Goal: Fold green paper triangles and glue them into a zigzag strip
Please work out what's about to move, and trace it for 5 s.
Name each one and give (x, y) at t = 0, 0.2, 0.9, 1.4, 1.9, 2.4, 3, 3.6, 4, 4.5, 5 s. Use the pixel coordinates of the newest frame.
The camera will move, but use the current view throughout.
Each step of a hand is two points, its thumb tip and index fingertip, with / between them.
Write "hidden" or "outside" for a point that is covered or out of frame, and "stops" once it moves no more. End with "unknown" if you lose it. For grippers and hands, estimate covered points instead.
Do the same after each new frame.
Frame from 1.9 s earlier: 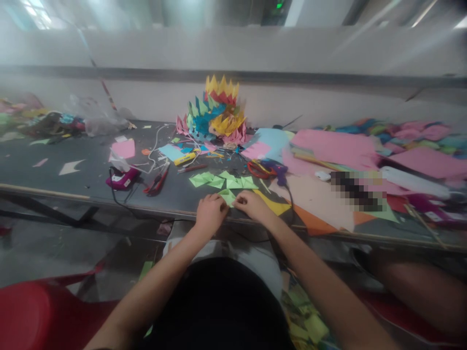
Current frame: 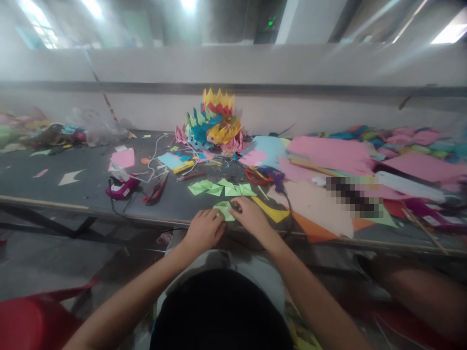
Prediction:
light green folded paper piece: (225, 210) (228, 215) (230, 218) (229, 219) (229, 219) (230, 217) (228, 209) stops
left hand: (223, 225)/(223, 222) (224, 219)/(222, 221) (223, 208)/(224, 210) (223, 209)/(224, 210) (216, 208)/(224, 210) (214, 210)/(224, 210) (227, 228)/(224, 225) (226, 229)/(225, 225) (228, 221)/(225, 221) (229, 219)/(227, 220) (225, 216)/(228, 219)
right hand: (230, 210)/(230, 206) (233, 207)/(230, 210) (233, 208)/(229, 209) (233, 211)/(229, 212) (234, 212)/(226, 211) (242, 207)/(235, 205) (238, 216)/(232, 216) (236, 225)/(235, 224) (236, 227)/(235, 224) (235, 216)/(238, 220) (235, 216)/(238, 219)

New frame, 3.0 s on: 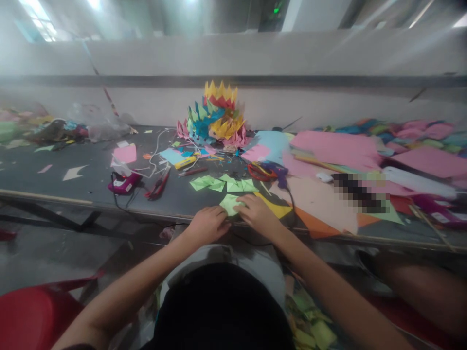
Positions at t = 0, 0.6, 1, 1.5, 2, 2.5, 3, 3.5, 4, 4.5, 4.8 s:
left hand: (229, 224)/(226, 220) (228, 224)/(227, 220) (230, 217)/(228, 216) (232, 215)/(229, 215) (227, 212)/(230, 214) (230, 213)/(230, 213) (228, 212)/(230, 214) (225, 214)/(230, 212) (227, 205)/(230, 209) (223, 217)/(234, 212) (224, 225)/(234, 211)
right hand: (241, 212)/(234, 212) (238, 220)/(237, 220) (238, 222)/(237, 220) (238, 211)/(241, 215) (237, 212)/(240, 215) (238, 213)/(241, 210) (242, 213)/(245, 212) (244, 211)/(240, 201) (239, 208)/(234, 210) (240, 206)/(237, 211) (237, 203)/(234, 206)

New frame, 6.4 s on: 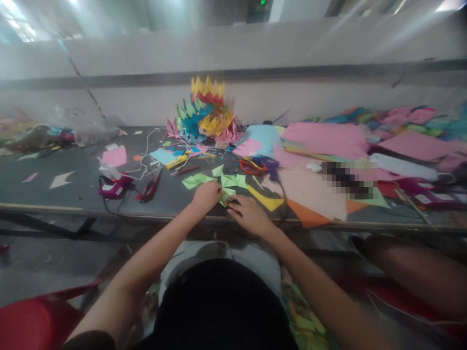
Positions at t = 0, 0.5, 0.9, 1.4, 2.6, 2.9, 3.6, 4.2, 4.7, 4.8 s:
left hand: (219, 191)/(219, 193) (220, 188)/(221, 190) (227, 188)/(225, 187) (217, 193)/(218, 193) (225, 192)/(226, 192) (222, 195)/(224, 195) (222, 198)/(225, 197) (220, 195)/(223, 193) (221, 196)/(218, 198) (222, 198)/(217, 202)
right hand: (230, 210)/(225, 206) (230, 210)/(224, 205) (229, 210)/(224, 205) (229, 208)/(225, 204) (232, 197)/(232, 196) (236, 193)/(231, 195) (231, 198)/(230, 202) (229, 197)/(228, 200) (230, 197)/(222, 198) (229, 197)/(221, 194)

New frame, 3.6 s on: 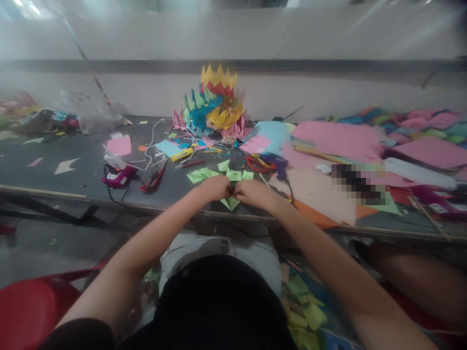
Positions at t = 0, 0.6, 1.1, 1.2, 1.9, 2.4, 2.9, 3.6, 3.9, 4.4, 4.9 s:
left hand: (228, 194)/(231, 194) (226, 191)/(229, 189) (227, 192)/(224, 193) (228, 195)/(222, 198) (222, 198)/(224, 199) (220, 198)/(221, 198) (222, 201)/(219, 197) (221, 198)/(221, 198) (217, 198)/(223, 199) (217, 203)/(224, 202) (218, 205)/(226, 204)
right hand: (237, 195)/(235, 198) (235, 193)/(234, 196) (235, 194)/(228, 194) (235, 194)/(227, 190) (237, 202)/(233, 198) (234, 197)/(233, 200) (234, 200)/(234, 195) (234, 199)/(235, 199) (238, 197)/(231, 198) (240, 204)/(229, 204) (238, 206)/(227, 206)

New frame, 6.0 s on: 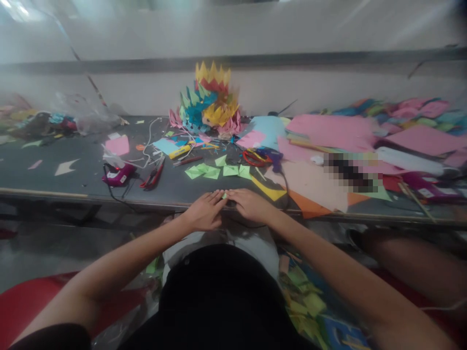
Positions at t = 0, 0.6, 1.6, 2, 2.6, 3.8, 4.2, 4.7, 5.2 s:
light green folded paper piece: (225, 195) (227, 195) (228, 195) (227, 195) (229, 195) (233, 174) (229, 175) stops
light green folded paper piece: (231, 170) (231, 170) (231, 170) (231, 170) (231, 170) (231, 170) (228, 196) (226, 193) (226, 190)
left hand: (221, 217)/(228, 198) (221, 199)/(223, 191) (223, 193)/(221, 196) (221, 193)/(219, 188) (234, 209)/(231, 193) (227, 179)/(229, 179) (227, 202)/(227, 202) (227, 203)/(228, 204) (225, 199)/(228, 201)
right hand: (237, 203)/(223, 196) (235, 199)/(230, 195) (228, 192)/(232, 195) (229, 192)/(233, 191) (234, 200)/(227, 192) (238, 182)/(236, 170) (237, 200)/(229, 202) (236, 201)/(233, 205) (232, 197)/(234, 199)

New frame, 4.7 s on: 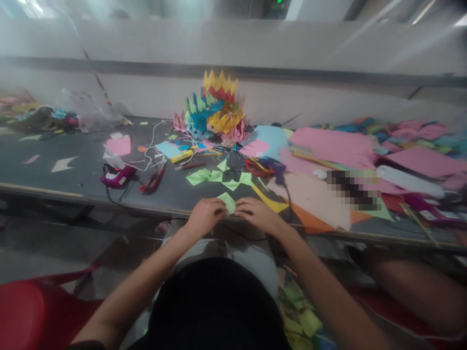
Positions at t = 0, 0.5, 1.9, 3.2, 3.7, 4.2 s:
left hand: (227, 212)/(228, 214) (226, 208)/(228, 211) (224, 201)/(227, 195) (222, 201)/(224, 200) (223, 200)/(224, 202) (221, 203)/(224, 202)
right hand: (237, 212)/(233, 215) (233, 207)/(235, 209) (227, 208)/(228, 198) (233, 198)/(228, 196) (235, 202)/(230, 204) (235, 202)/(229, 203)

